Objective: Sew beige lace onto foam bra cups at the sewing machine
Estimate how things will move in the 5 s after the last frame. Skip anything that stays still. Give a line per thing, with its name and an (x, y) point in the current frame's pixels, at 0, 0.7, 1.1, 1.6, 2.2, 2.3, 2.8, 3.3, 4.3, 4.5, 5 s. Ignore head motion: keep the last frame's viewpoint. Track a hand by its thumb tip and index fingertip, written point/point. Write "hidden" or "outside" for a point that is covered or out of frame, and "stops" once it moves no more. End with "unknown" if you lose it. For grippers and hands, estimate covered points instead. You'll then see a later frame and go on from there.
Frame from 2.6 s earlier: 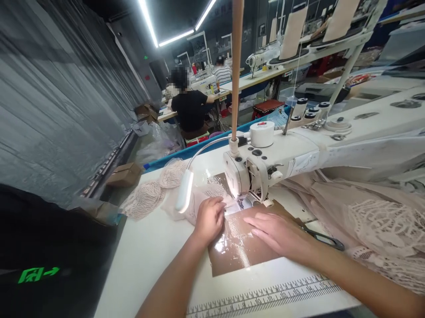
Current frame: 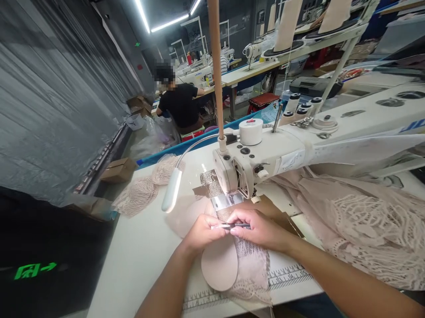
foam bra cup with beige lace: (232, 263) (232, 271) (244, 260) (230, 243) (235, 253) (235, 260) (235, 260) (235, 262) (232, 263) (232, 265) (241, 263)
left hand: (231, 231)/(228, 236) (235, 238)/(219, 242) (237, 235)/(232, 243) (206, 217)/(202, 225) (228, 229)/(225, 231) (227, 231)/(224, 230) (216, 231)/(217, 220) (233, 232)/(229, 225) (231, 234)/(226, 239) (233, 236)/(222, 242) (221, 239)/(222, 229)
right hand: (231, 229)/(229, 230) (230, 230)/(233, 233) (233, 235)/(231, 232) (240, 229)/(237, 230) (239, 227)/(235, 227) (238, 226)/(234, 226) (234, 226)/(230, 225) (231, 228)/(227, 224) (232, 229)/(229, 230) (229, 230)/(228, 231) (231, 229)/(236, 234)

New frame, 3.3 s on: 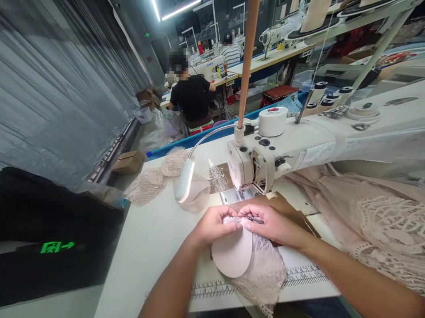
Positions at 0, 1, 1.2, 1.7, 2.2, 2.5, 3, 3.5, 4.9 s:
foam bra cup with beige lace: (195, 193) (195, 193) (195, 193) (195, 193) (195, 193) (195, 193) (195, 193) (195, 193) (230, 230)
foam bra cup with beige lace: (244, 256) (243, 257) (242, 259) (252, 258) (254, 261) (249, 263) (250, 267) (252, 270) (293, 248)
black thread snips: (253, 219) (252, 221) (247, 221) (254, 220) (258, 225) (259, 217) (262, 216) (248, 227) (239, 210)
left hand: (244, 227)/(239, 219) (242, 228)/(236, 233) (244, 230)/(231, 235) (231, 233)/(232, 223) (230, 238)/(231, 228) (234, 226)/(228, 231) (239, 235)/(238, 243) (244, 232)/(229, 243) (220, 206)/(217, 203)
right hand: (242, 222)/(238, 219) (243, 224)/(239, 225) (239, 224)/(238, 225) (241, 223)/(247, 229) (248, 232)/(249, 235) (247, 219)/(240, 217) (250, 217)/(246, 214) (240, 227)/(238, 233) (235, 223)/(238, 221)

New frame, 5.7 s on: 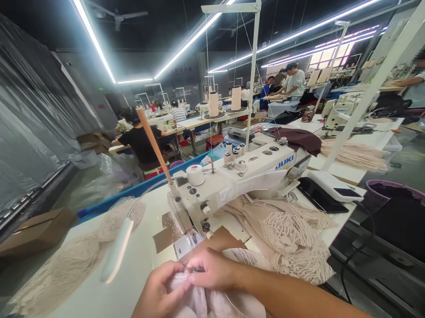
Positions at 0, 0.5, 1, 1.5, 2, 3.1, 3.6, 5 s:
foam bra cup with beige lace: (186, 298) outside outside outside outside outside outside outside
foam bra cup with beige lace: (239, 287) (236, 305) (234, 308) stops
black thread snips: (195, 269) (193, 268) (194, 273) (190, 281) (193, 281) (190, 270) (189, 261) (183, 274)
left hand: (189, 281)/(188, 276) (185, 286)/(183, 291) (186, 288)/(186, 297) (190, 297)/(180, 311) (186, 309)/(186, 309) (179, 292)/(174, 296) (178, 284)/(170, 297) (191, 287)/(178, 301)
right hand: (192, 283)/(195, 285) (185, 274)/(181, 275) (186, 281)/(187, 281) (184, 290)/(185, 290) (184, 292)/(185, 287) (179, 281)/(186, 282) (183, 264)/(178, 263) (180, 275)/(185, 277)

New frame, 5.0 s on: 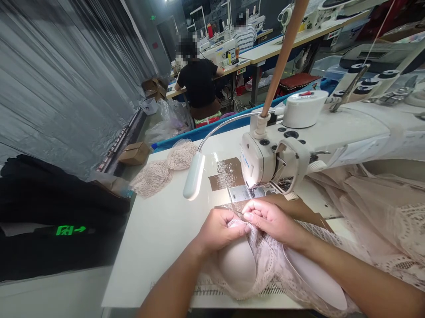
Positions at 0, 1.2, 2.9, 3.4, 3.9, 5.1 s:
foam bra cup with beige lace: (239, 261) (238, 217) (235, 201) (222, 215) (180, 247) (150, 183)
foam bra cup with beige lace: (313, 275) (317, 283) (314, 279) (273, 254) (241, 235) (182, 154)
black thread snips: (244, 216) (269, 216) (268, 215) (250, 214) (230, 214) outside
left hand: (251, 229)/(235, 232) (244, 217)/(251, 200) (238, 206)/(247, 194) (229, 214)/(234, 204) (170, 231)/(169, 233) (183, 191)/(177, 179)
right hand: (243, 217)/(245, 219) (274, 214)/(261, 211) (272, 214)/(254, 201) unknown

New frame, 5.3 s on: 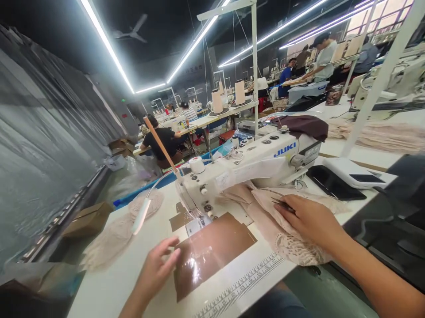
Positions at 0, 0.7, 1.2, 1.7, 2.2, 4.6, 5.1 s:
black thread snips: (285, 206) (282, 260) (196, 282) (186, 287) (241, 233) (253, 237) (253, 237)
beige lace-covered bra cup: hidden (217, 311) outside outside (144, 278) (115, 295) (115, 295)
left hand: (179, 250)/(180, 239) (192, 301)/(203, 306) (175, 311)/(181, 283) outside/(179, 271) (176, 278)/(173, 251) unknown
right hand: (279, 205)/(284, 210) (269, 265)/(262, 261) (189, 287)/(189, 296) (176, 288)/(183, 304) (237, 246)/(232, 237) unknown

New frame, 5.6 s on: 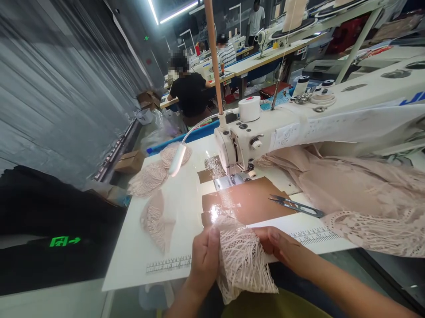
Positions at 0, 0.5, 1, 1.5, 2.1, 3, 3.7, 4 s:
beige lace-covered bra cup: (242, 261) (245, 248) (244, 252) (244, 228) (251, 241) (242, 261) (247, 262) (247, 260)
left hand: (216, 229)/(219, 247) (218, 229)/(219, 247) (226, 231)/(231, 246) (211, 226)/(228, 217) (239, 293)/(236, 311) (230, 254)/(229, 247) (230, 243)/(234, 257) (240, 260)/(233, 246)

